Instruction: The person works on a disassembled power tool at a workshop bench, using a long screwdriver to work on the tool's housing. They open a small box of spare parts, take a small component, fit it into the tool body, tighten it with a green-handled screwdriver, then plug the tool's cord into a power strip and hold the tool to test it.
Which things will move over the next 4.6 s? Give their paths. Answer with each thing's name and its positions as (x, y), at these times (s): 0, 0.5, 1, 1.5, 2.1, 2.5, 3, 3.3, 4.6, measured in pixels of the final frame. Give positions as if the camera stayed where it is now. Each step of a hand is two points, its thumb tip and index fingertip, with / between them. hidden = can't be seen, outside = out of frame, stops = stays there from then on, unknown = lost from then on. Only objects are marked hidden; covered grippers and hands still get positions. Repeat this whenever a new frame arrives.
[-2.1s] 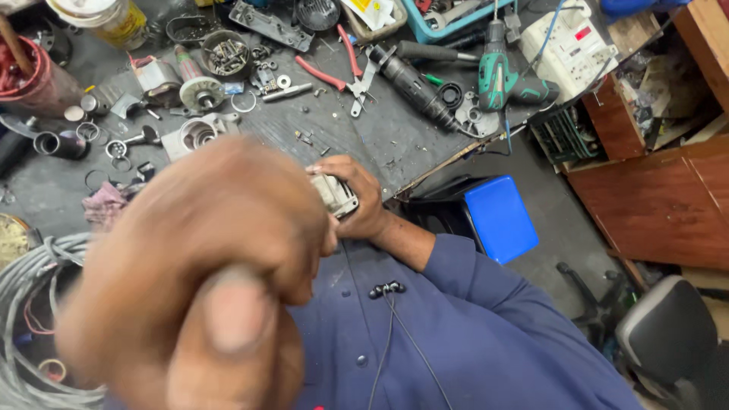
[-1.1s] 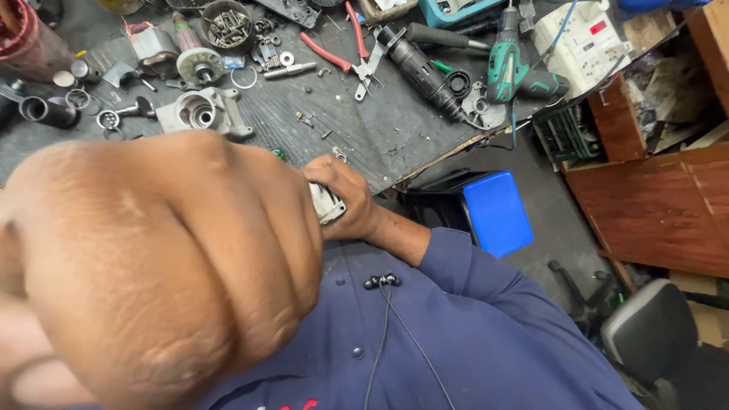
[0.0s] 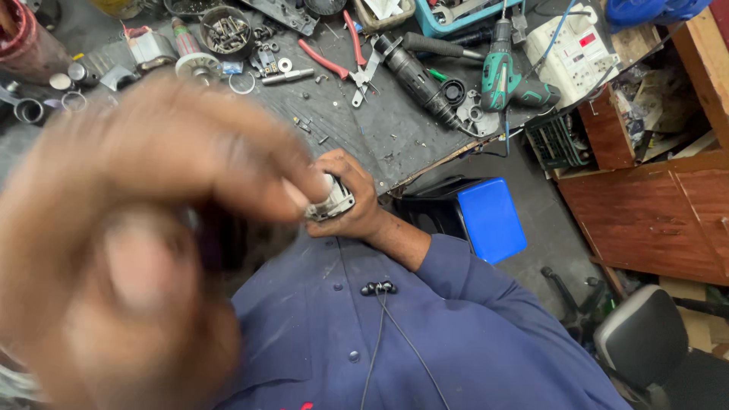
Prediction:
blue and silver corded angle grinder: (330, 199) (313, 204) (310, 205) (312, 204) (307, 234) (368, 196) (361, 188) (328, 187) (327, 184)
long screwdriver with black handle: hidden hidden (288, 241) (291, 244) (302, 270) (257, 194) (226, 144) (226, 144) (371, 197)
left hand: (209, 289)/(239, 296) (315, 309)/(320, 273) (210, 368)/(233, 336) (196, 379)/(220, 346) outside/(247, 402) (250, 196)/(233, 186) (301, 136)/(301, 135) (317, 125)/(309, 123) (303, 191)/(305, 184)
right hand: (301, 217)/(311, 166) (293, 223)/(304, 177) (298, 227)/(305, 175) (298, 225)/(304, 175) (300, 260)/(300, 205) (366, 224)/(388, 169) (384, 207)/(409, 162) (356, 208)/(370, 162) (426, 232)/(419, 202)

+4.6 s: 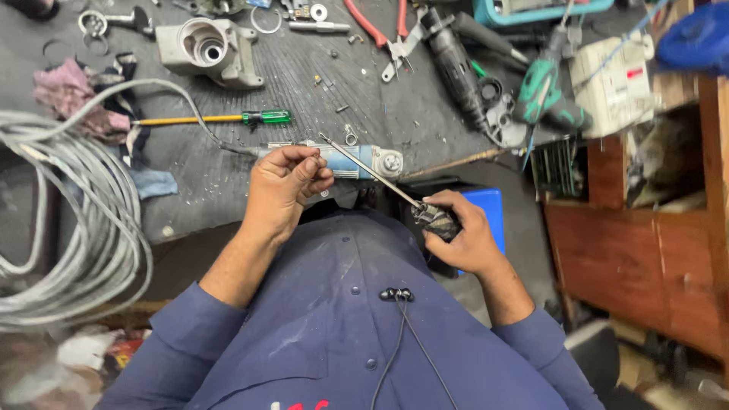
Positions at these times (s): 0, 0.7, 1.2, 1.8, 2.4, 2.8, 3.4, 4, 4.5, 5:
blue and silver corded angle grinder: (338, 161) (338, 161) (338, 161) (338, 161) (338, 161) (328, 152) (340, 154) (326, 157) stops
long screwdriver with black handle: (393, 188) (493, 168) (487, 171) (478, 188) (473, 157) (480, 158) (463, 156) (467, 161) (461, 159) (455, 163)
small metal screw: (318, 157) (393, 160) (394, 181) (389, 185) (387, 142) (381, 149) (380, 149) hidden hidden hidden
left hand: (311, 160)/(313, 153) (388, 167)/(388, 159) (387, 187)/(387, 180) (386, 187)/(381, 180) (389, 130)/(380, 138) (382, 137)/(376, 150) (384, 139)/(371, 110) (369, 160)/(368, 142) (373, 158)/(372, 153) (360, 147)/(354, 124)
right hand: (428, 232)/(430, 200) (502, 191)/(501, 167) (500, 184)/(495, 164) (494, 209)/(489, 181) (490, 177)/(487, 156) (491, 178)/(488, 156) (487, 177)/(491, 150) (486, 184)/(493, 154) (488, 167)/(477, 155) (488, 160)/(472, 172)

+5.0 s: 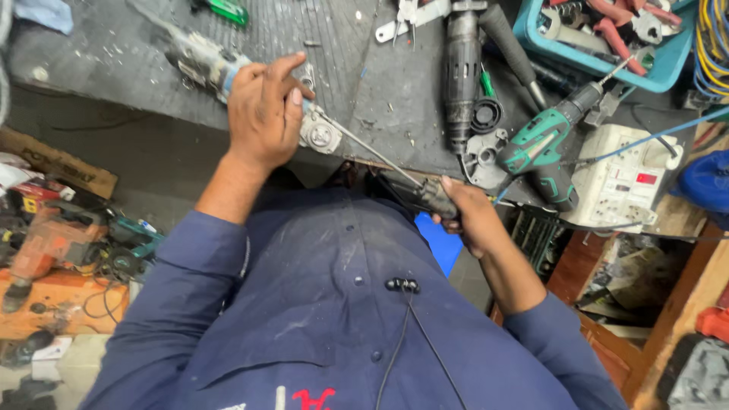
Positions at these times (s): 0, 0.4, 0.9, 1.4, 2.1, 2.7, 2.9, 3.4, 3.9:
blue and silver corded angle grinder: (235, 77) (245, 97) (247, 87) (255, 77) (241, 76) (233, 78) (226, 76) (224, 74) (227, 80)
long screwdriver with black handle: (390, 165) (405, 165) (400, 175) (396, 173) (390, 174) (387, 179) (387, 173) (383, 172) (378, 164)
left hand: (300, 91)/(302, 60) (355, 167)/(347, 121) (358, 145)/(342, 131) (353, 149)/(334, 130) (350, 143)/(327, 126) (345, 136)/(321, 126) (344, 137)/(321, 124) (344, 146)/(321, 122) (325, 140)/(337, 93)
right hand: (445, 187)/(426, 192) (435, 203)/(451, 178) (431, 212)/(442, 186) (430, 214)/(443, 187) (417, 215)/(429, 183) (410, 232)/(416, 192) (421, 212)/(428, 185) (409, 212)/(420, 178) (412, 203)/(421, 185)

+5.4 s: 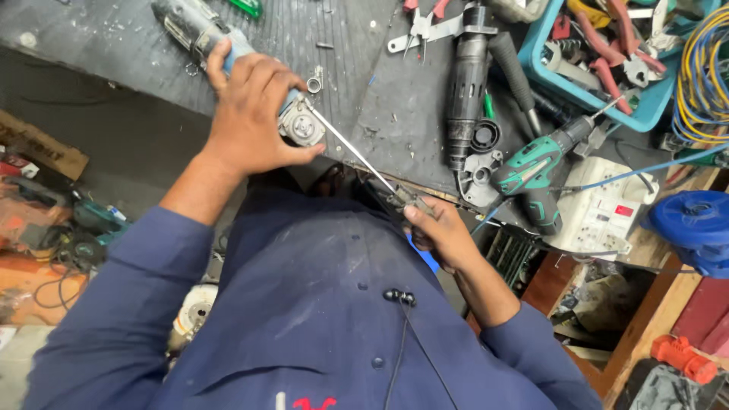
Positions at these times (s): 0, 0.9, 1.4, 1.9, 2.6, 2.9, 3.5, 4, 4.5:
blue and silver corded angle grinder: (238, 55) (240, 57) (233, 56) (264, 70) (288, 97) stops
long screwdriver with black handle: (370, 167) (421, 169) (407, 160) (396, 201) (371, 208) (375, 212) (357, 214) (357, 224) (357, 203)
small metal screw: (325, 46) (325, 46) (325, 46) (325, 46) hidden hidden (287, 155) (288, 165) (304, 133)
left hand: (316, 146)/(296, 89) (312, 140)/(315, 116) (307, 142)/(329, 116) (263, 131)/(298, 46) (332, 40)/(327, 32) (337, 44)/(329, 35) (284, 149)/(294, 148) (291, 165)/(299, 161) (301, 129)/(313, 127)
right hand: (405, 209)/(404, 219) (431, 216)/(437, 198) (400, 208)/(409, 194) (372, 239)/(381, 230) (347, 257)/(371, 241) (371, 263)/(390, 239) (390, 257)/(397, 232) (385, 265)/(391, 241) (379, 254)/(390, 230)

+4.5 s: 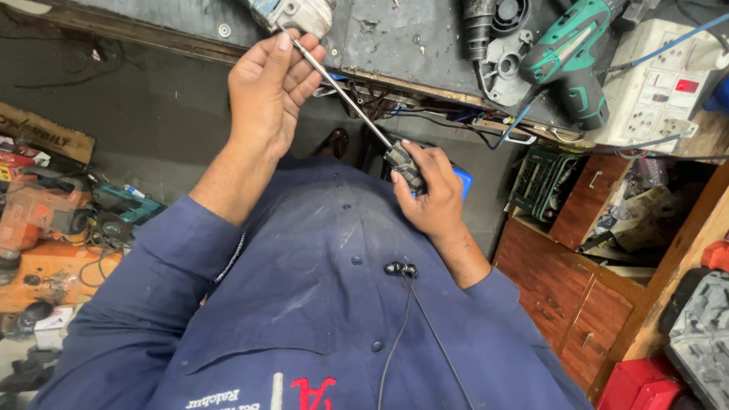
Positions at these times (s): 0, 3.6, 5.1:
blue and silver corded angle grinder: (287, 13) hidden outside
long screwdriver with black handle: (364, 117) (351, 109) (348, 96)
right hand: (397, 174)/(406, 142) (389, 164)/(392, 151) (385, 156)/(402, 131)

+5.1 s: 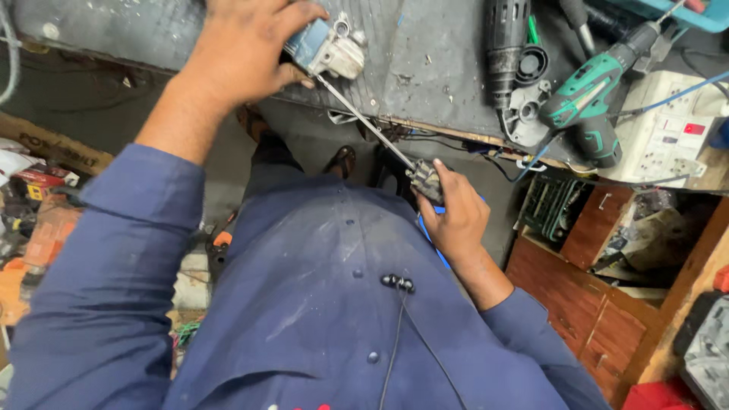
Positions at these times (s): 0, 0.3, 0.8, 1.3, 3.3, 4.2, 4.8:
blue and silver corded angle grinder: (308, 41) (307, 40) (302, 39) (307, 36) (309, 33) (289, 39) (274, 43)
long screwdriver with black handle: (382, 138) (377, 147) (382, 135) (385, 126) (377, 123) (378, 122) (403, 40)
left hand: (316, 82)/(320, 16) (306, 76)/(312, 18) (298, 75)/(304, 19) (304, 75)/(306, 16) (312, 71)/(300, 37) unknown
right hand: (415, 192)/(431, 170) (402, 211)/(401, 185) (422, 171)/(423, 181) (421, 179)/(439, 159) (414, 172)/(417, 158) (425, 168)/(425, 160) (423, 110)/(448, 78)

